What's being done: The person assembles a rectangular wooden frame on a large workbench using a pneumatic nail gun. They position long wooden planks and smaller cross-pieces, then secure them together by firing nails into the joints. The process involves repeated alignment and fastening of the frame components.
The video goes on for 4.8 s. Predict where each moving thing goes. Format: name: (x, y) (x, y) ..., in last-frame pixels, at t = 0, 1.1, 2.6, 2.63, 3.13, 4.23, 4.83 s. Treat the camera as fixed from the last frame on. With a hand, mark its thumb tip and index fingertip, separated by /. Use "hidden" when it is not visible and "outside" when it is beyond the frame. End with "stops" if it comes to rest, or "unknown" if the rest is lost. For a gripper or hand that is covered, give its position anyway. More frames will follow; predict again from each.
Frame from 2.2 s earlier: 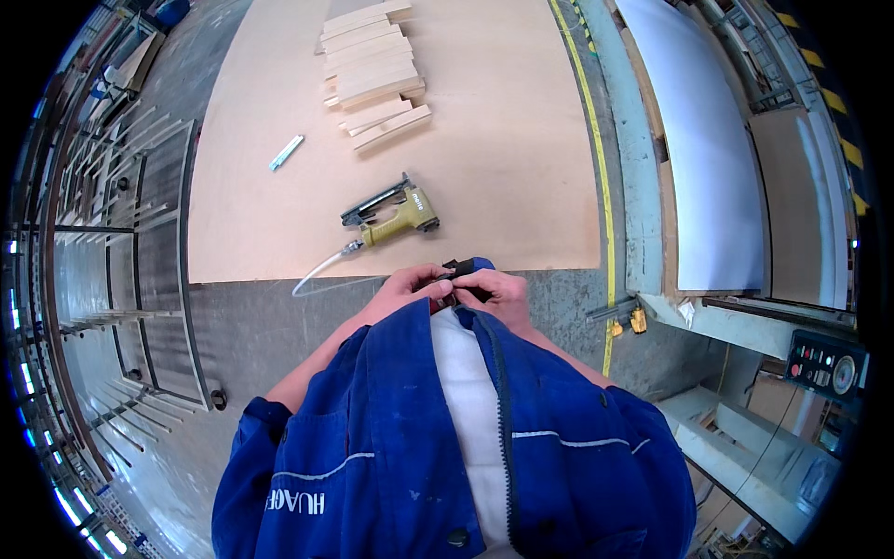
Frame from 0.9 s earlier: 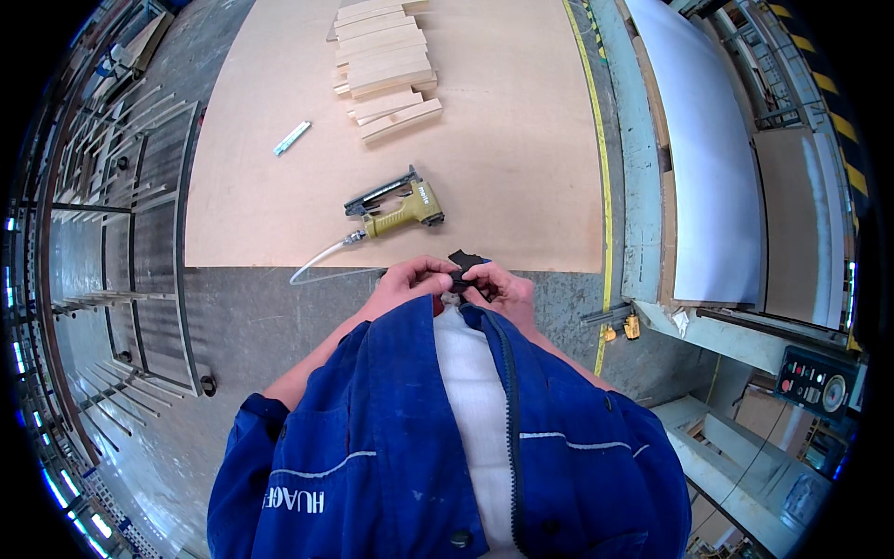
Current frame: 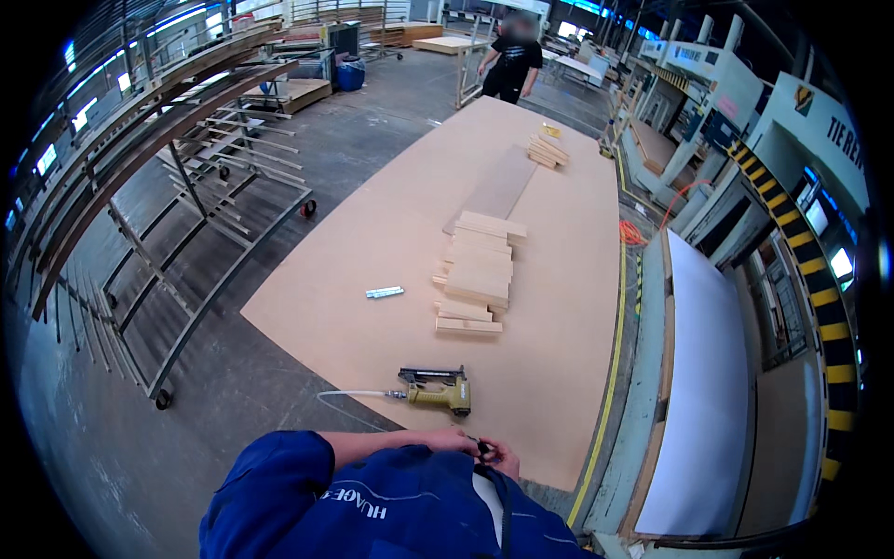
left hand: (477, 454)/(471, 458) (487, 446)/(473, 459) (479, 439)/(482, 441) (479, 439)/(484, 441) (486, 453)/(475, 457) (483, 438)/(473, 449) (478, 441)/(466, 453)

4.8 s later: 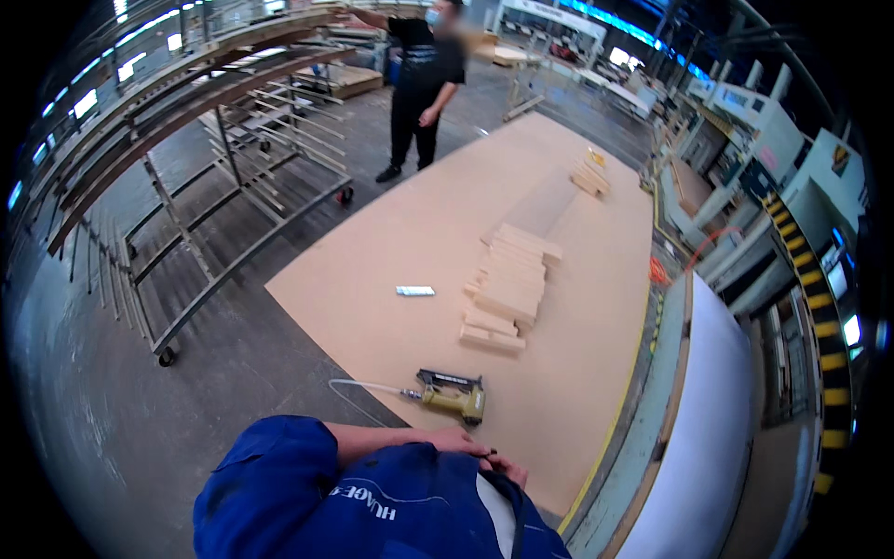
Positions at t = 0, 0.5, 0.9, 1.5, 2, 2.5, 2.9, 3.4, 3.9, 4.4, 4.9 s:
short wooden cross-piece: hidden hidden hidden hidden hidden hidden (221, 39) (221, 39) (221, 39) (221, 39) (261, 52)
left hand: (486, 451)/(471, 461) (468, 460)/(456, 464) (437, 441)/(428, 442) (399, 434)/(405, 425) (322, 449)/(327, 443) (212, 424)/(221, 415) (183, 371)/(196, 361) (185, 271)/(199, 265) (185, 165)/(192, 159) (220, 99)/(227, 97) (268, 81)/(273, 85)
right hand: (478, 462)/(481, 460) (481, 464)/(473, 467) (463, 439)/(450, 445) (481, 424)/(482, 436) (386, 384)/(386, 380) (360, 379)/(384, 364) (360, 384)/(392, 374) (328, 322)/(356, 319) (317, 279)/(340, 278) (294, 234)/(304, 234) (320, 272)/(323, 276)

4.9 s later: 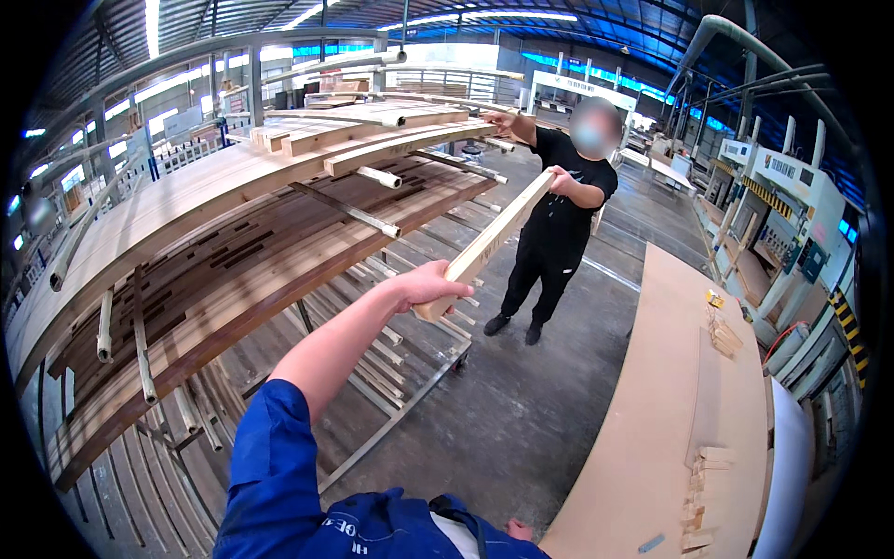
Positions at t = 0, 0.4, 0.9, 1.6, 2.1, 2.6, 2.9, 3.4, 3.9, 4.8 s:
short wooden cross-piece: (492, 240) (520, 264) (528, 350) (586, 476) (611, 474) (617, 463) (628, 500) stops
long wooden plank: (230, 190) (230, 190) (230, 190) (281, 157) (266, 190) (280, 204) (322, 250) (391, 425) (543, 512) (632, 525)
long wooden plank: (235, 201) (235, 201) (235, 201) (289, 168) (272, 201) (290, 218) (338, 268) (404, 445) (548, 523) (647, 535)
left hand: (472, 292)/(462, 286) (481, 322)/(470, 307) (430, 407)/(427, 365) (168, 215)/(178, 196) (190, 245)/(187, 217) (228, 274)/(188, 250) (274, 340)/(226, 322) (352, 533)/(334, 538) outside outside
right hand: (507, 519)/(507, 519) (510, 452)/(507, 447) (483, 380)/(496, 358) (551, 502)/(557, 500) (572, 519)/(583, 521) (582, 528)/(598, 526) (568, 519)/(591, 512) (416, 502)/(396, 478) outside outside

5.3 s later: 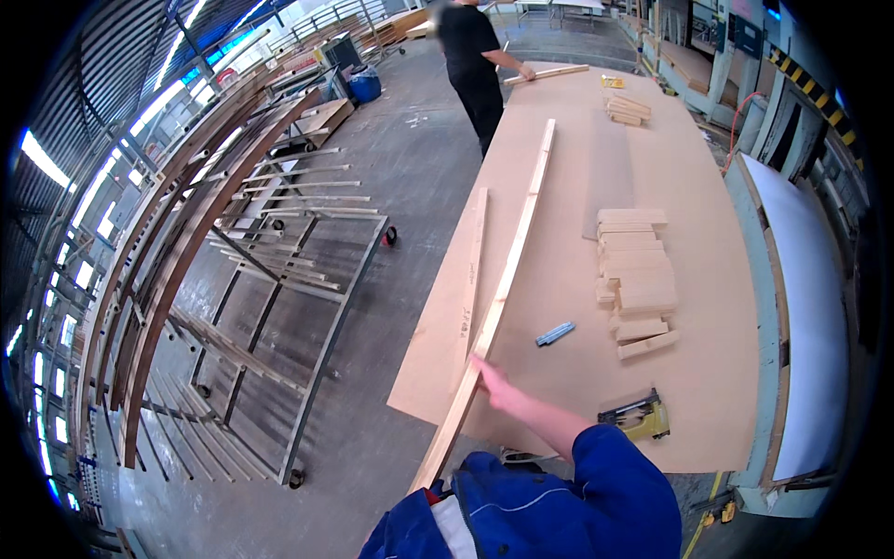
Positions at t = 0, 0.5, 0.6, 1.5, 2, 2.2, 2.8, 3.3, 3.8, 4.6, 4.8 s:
long wooden plank: (500, 300) (516, 258) (522, 241) (532, 214) (507, 229) (485, 264) (530, 298) (605, 290) (674, 288) (728, 268) (727, 262)
long wooden plank: (503, 305) (519, 262) (525, 246) (539, 225) stops
left hand: (405, 508)/(401, 509) (451, 426)/(449, 420) (448, 444)/(442, 431) (511, 390)/(496, 365) (477, 401)/(466, 378) (433, 451)/(430, 437) (431, 558)/(430, 554) (472, 514)/(461, 511) (616, 409)/(608, 427) (552, 445)/(546, 443) (516, 456)/(512, 458)
right hand: (469, 359)/(466, 366) (464, 397)/(455, 405) (472, 385)/(463, 396) (556, 434)/(560, 427) (560, 437)/(560, 432) (530, 406)/(522, 404) (489, 422)/(459, 439) (564, 375)/(551, 363) (639, 401)/(644, 370) (698, 427)/(716, 405) (701, 427)/(716, 409)

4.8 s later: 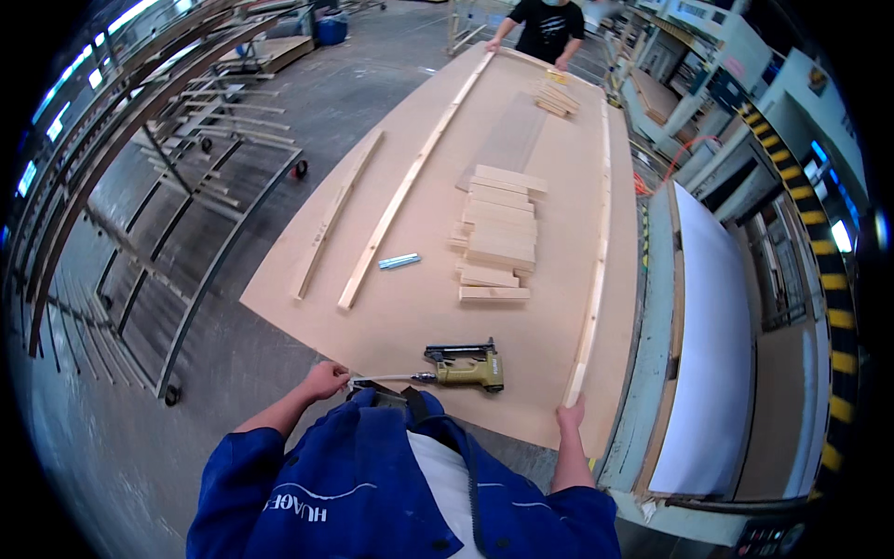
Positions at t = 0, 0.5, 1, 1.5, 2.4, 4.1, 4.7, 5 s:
short wooden cross-piece: (337, 212) (337, 212) (338, 197) (419, 288) (473, 328) (465, 312) stops
left hand: (347, 377)/(345, 381) (311, 305)/(296, 286) (320, 272)/(317, 257) (315, 311)/(321, 299) (373, 345)/(371, 326) (404, 300)/(413, 294) (447, 406)/(461, 398) (461, 387)/(466, 380)
right hand: (558, 405)/(579, 393) (499, 444)/(519, 436) (430, 475)/(438, 476) (470, 427)/(472, 424) (560, 411)/(559, 417) (523, 346)/(522, 331) (511, 337)/(508, 328) (504, 340)/(505, 327)

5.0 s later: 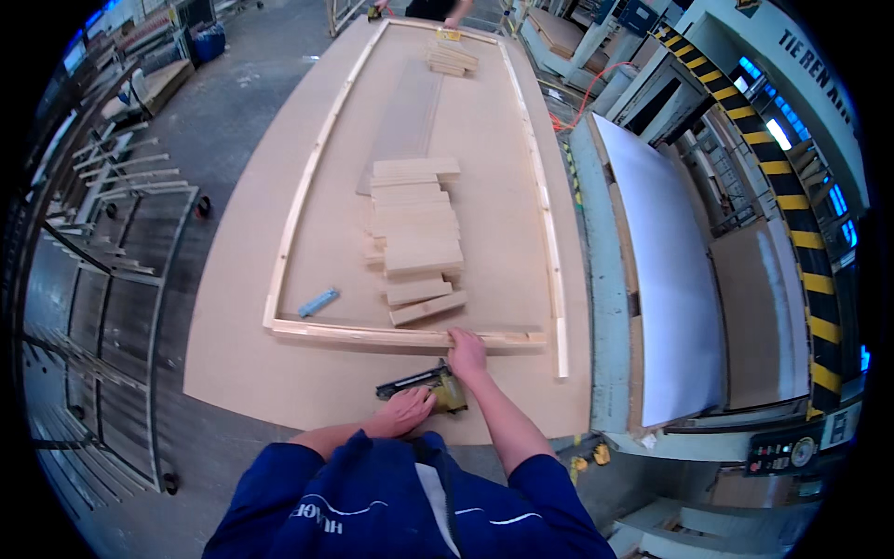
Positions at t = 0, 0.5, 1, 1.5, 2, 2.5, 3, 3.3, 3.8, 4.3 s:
olive pneumatic nail gun: (430, 390) (345, 405) (217, 360) (206, 321) stops
long wooden plank: (314, 161) (314, 161) (314, 161) (314, 161) (314, 161) (314, 161) (314, 161) (300, 202) (304, 188) (304, 202)
small wooden block: (427, 307) (428, 307) (430, 303) (425, 299) (424, 298) (425, 289) stops
left hand: (424, 411)/(427, 402) (334, 418)/(342, 387) (218, 376)/(211, 352) (226, 336)/(216, 311) (252, 320)/(250, 304) (253, 322)/(251, 306) (253, 316)/(251, 302) (281, 347)/(280, 314) (281, 344)/(282, 314) (285, 349)/(284, 322)
right hand: (453, 346)/(450, 332) (425, 330)/(431, 323) (410, 327)/(427, 321) (415, 332)/(425, 301) (410, 323)/(388, 288) (412, 303)/(393, 276) (364, 325)/(365, 293) (369, 355)/(364, 329) (392, 349)/(383, 334) (390, 354)/(382, 336)

